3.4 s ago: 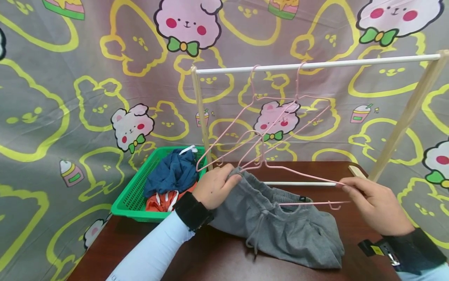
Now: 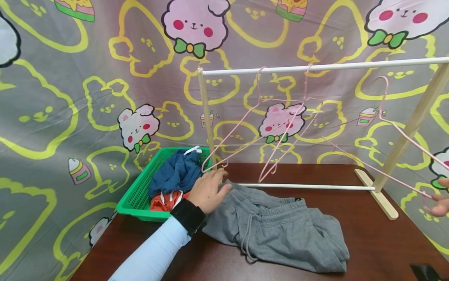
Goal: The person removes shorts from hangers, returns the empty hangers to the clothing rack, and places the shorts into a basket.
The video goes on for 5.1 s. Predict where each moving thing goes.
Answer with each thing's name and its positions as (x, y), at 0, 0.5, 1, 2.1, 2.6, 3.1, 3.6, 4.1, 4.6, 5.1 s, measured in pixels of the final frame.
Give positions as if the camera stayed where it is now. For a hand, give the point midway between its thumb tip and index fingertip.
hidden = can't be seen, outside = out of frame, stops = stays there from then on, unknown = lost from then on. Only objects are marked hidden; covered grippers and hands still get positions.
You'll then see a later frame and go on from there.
pink clothes hanger: hidden hidden (369, 124) (362, 131) stops
left hand: (229, 180) (228, 179) (228, 179) (220, 182) (195, 186) (160, 183) (149, 183) unknown

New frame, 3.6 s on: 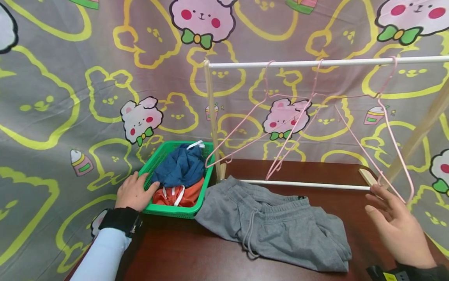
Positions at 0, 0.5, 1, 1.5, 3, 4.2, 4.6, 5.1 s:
gray drawstring shorts: (276, 225) (276, 225) (276, 225) (276, 225) (247, 215) (184, 210) (169, 195) (155, 161)
right hand: (370, 194) (346, 200) (292, 206) (261, 212) (252, 203) (207, 178) (187, 162) (180, 127)

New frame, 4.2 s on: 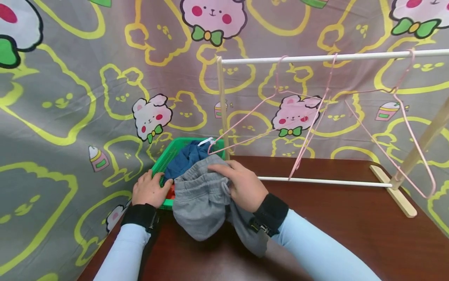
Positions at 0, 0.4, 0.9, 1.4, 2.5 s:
gray drawstring shorts: (213, 201) (196, 188) (177, 156) (175, 146) (179, 162)
left hand: (165, 177) (159, 177) (160, 178) (163, 175) (156, 174)
right hand: (220, 174) (201, 158) (193, 123) (192, 116) (196, 150)

